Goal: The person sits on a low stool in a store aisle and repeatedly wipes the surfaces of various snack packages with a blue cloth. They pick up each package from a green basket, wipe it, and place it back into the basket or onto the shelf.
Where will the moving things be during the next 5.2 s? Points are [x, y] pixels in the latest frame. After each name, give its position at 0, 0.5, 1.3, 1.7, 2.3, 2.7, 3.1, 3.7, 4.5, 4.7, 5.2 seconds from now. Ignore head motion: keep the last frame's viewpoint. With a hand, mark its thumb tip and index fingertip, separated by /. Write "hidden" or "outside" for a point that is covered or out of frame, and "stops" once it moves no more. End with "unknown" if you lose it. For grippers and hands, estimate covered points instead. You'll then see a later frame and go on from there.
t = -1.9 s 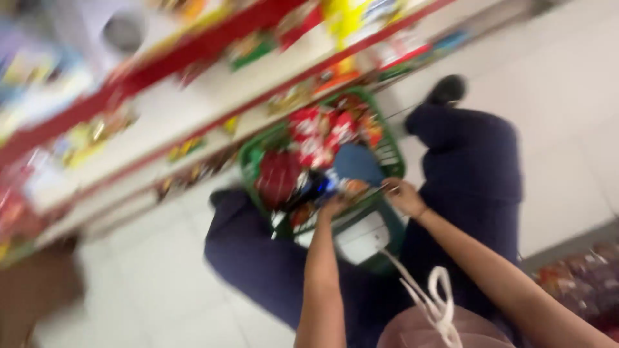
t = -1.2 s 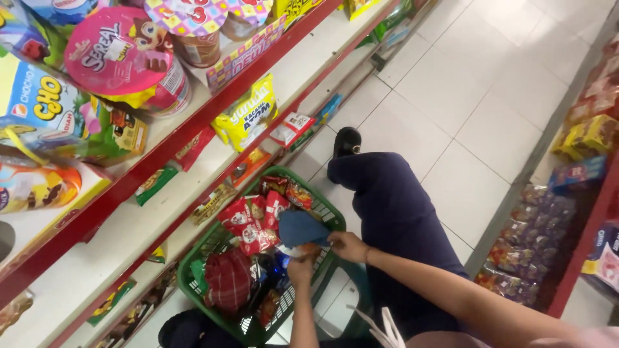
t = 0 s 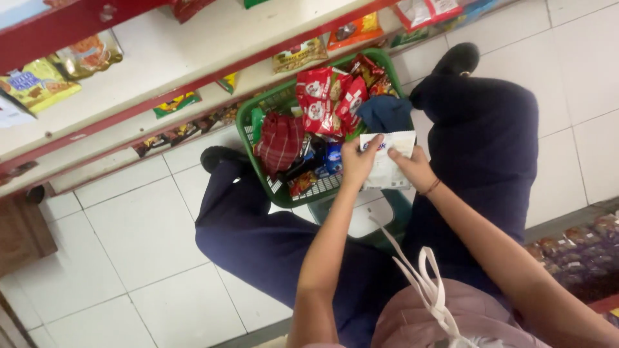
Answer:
white Enaak snack packet: [388, 159] [376, 125] [417, 194] [408, 194] [457, 152] [497, 139] [524, 170] [514, 172] [464, 153] [480, 146] [472, 187]
blue cloth: [386, 114] [386, 114] [386, 114] [386, 114] [386, 114] [386, 114] [386, 114] [390, 98] [422, 124] [514, 205] [527, 230]
left hand: [381, 138]/[381, 139] [363, 128]/[369, 134] [410, 168]/[411, 168] [388, 172]/[391, 173] [315, 177]/[317, 171] [309, 166]/[305, 161] [320, 144]/[314, 130] [395, 109]/[393, 104] [376, 137]/[381, 119] [434, 216]/[447, 190] [436, 205]/[437, 193]
right hand: [391, 152]/[385, 150] [386, 167]/[389, 126] [430, 173]/[416, 170] [406, 200]/[400, 187] [456, 163]/[447, 156] [489, 152]/[490, 137] [520, 176]/[519, 162] [513, 181]/[510, 179] [461, 158]/[456, 146] [441, 165]/[438, 141] [501, 159]/[461, 145]

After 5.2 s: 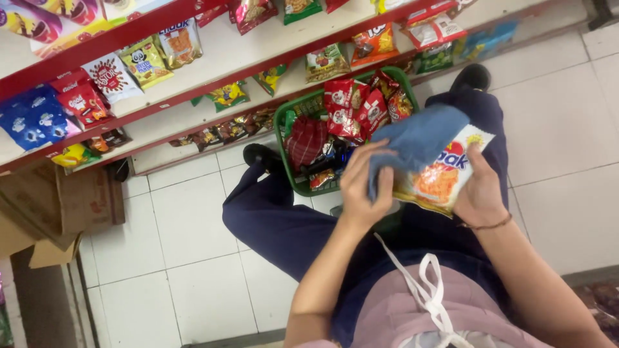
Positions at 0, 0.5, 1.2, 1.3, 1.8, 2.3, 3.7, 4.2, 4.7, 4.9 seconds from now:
white Enaak snack packet: [446, 171] [462, 195] [459, 153] [477, 150] [442, 183] [477, 141] [437, 148] [438, 183] [444, 126] [445, 124]
blue cloth: [418, 143] [472, 150] [423, 190] [397, 175] [406, 139] [453, 191] [407, 180] [415, 155] [364, 137] [343, 114]
left hand: [398, 172]/[399, 161] [441, 194]/[451, 168] [435, 195]/[437, 163] [409, 184]/[402, 155] [412, 160]/[403, 144] [452, 207]/[464, 178] [423, 207]/[433, 180] [423, 180]/[429, 148] [366, 155]/[369, 135] [349, 128]/[350, 112]
right hand: [468, 143]/[436, 134] [490, 148]/[451, 136] [507, 142]/[472, 112] [536, 140]/[495, 101] [490, 171]/[450, 147] [539, 133]/[500, 96] [478, 135]/[425, 132] [448, 155]/[414, 149] [473, 100]/[443, 105] [462, 112]/[447, 106]

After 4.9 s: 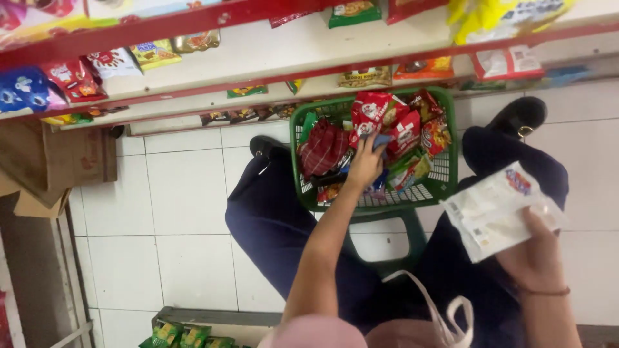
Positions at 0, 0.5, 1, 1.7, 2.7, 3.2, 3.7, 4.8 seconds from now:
white Enaak snack packet: [502, 211] [488, 199] [483, 219] [550, 268] [478, 255] [469, 258] [432, 254] [235, 50]
red plaid cloth: [323, 148] [323, 156] [445, 218] [464, 270] [446, 297] [440, 290] [340, 160] [323, 158]
left hand: [382, 160]/[388, 143] [336, 153]/[335, 141] [448, 256]/[450, 213] [482, 307]/[492, 277] [461, 337]/[483, 312] [469, 331]/[466, 298] [366, 168]/[357, 143] [283, 139]/[287, 130]
right hand: [530, 209]/[509, 187] [511, 194]/[491, 182] [469, 210]/[451, 193] [565, 252]/[494, 212] [489, 251]/[454, 238] [486, 253]/[441, 242] [445, 243]/[425, 232] [261, 39]/[260, 25]

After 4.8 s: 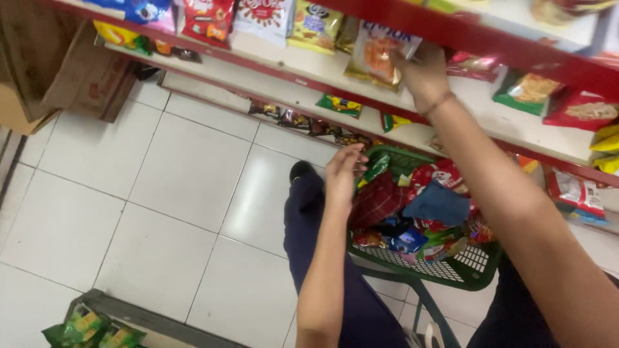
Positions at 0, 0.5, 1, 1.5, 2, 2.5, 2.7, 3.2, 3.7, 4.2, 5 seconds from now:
white Enaak snack packet: [383, 53] [365, 51] stops
green and yellow snack packet: [395, 122] [395, 122] [399, 111] [402, 114] [358, 106] [342, 100] [337, 96] [328, 96] [336, 101] stops
left hand: [356, 152]/[362, 146] [368, 153]/[372, 145] [367, 153]/[370, 145] [362, 150]/[361, 141] [367, 151]/[364, 142] [369, 153]/[368, 141] [371, 153]/[370, 143] [370, 159]/[371, 146] [380, 163]/[379, 151] [383, 159]/[383, 148] [441, 195]/[441, 186]
right hand: [393, 55]/[398, 44] [404, 34]/[413, 28] [424, 105]/[420, 102] [419, 106]/[422, 103] [377, 99]/[379, 97] [350, 102]/[369, 84] [349, 108]/[346, 81] [341, 113]/[337, 83] [360, 153]/[376, 120] [450, 147]/[464, 133] [515, 251]/[551, 233]

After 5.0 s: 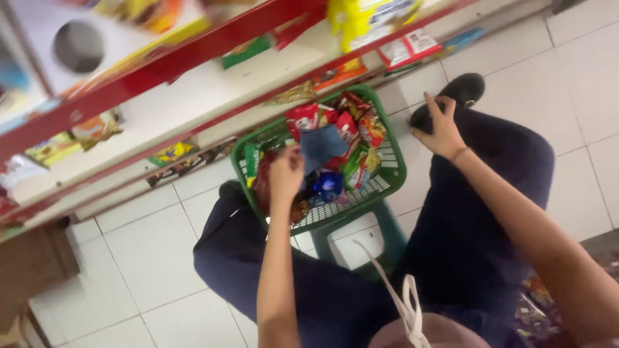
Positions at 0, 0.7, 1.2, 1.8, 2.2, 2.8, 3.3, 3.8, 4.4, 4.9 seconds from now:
red and white snack packet: [409, 48] [413, 86] [421, 75] hidden hidden hidden hidden hidden hidden hidden
left hand: [302, 155]/[299, 147] [380, 78]/[373, 73] [369, 86]/[366, 82] [390, 82]/[384, 73] [385, 88]/[376, 84] [465, 63]/[464, 44] [404, 70]/[399, 64] [459, 103]/[468, 69] [377, 264]/[357, 242] [272, 214]/[256, 200]
right hand: [411, 131]/[423, 93] [412, 91]/[424, 79] [423, 73]/[440, 50] [417, 82]/[435, 54] [518, 84]/[527, 69] [521, 76]/[531, 61] [514, 77]/[519, 66] [504, 80]/[506, 70] [463, 76]/[467, 70] [420, 121]/[416, 111]

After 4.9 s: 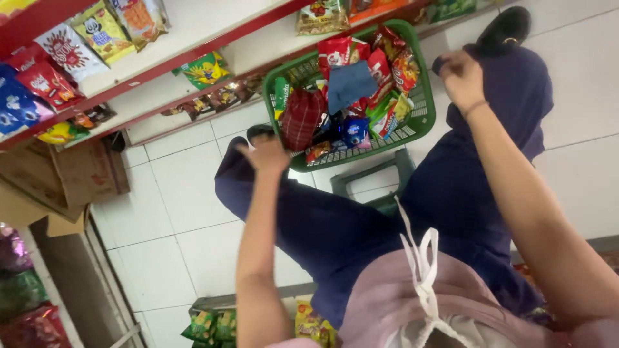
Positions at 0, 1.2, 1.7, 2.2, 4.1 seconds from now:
red peanut snack packet: [341, 52] [353, 50] [356, 50] [350, 123] [449, 105]
left hand: [289, 154]/[277, 141] [335, 59]/[334, 42] [338, 53]/[336, 47] [355, 98]/[354, 89] unknown
right hand: [445, 71]/[442, 59] [433, 144]/[424, 135] [431, 144]/[424, 133] [366, 159]/[368, 82] [486, 110]/[458, 89]

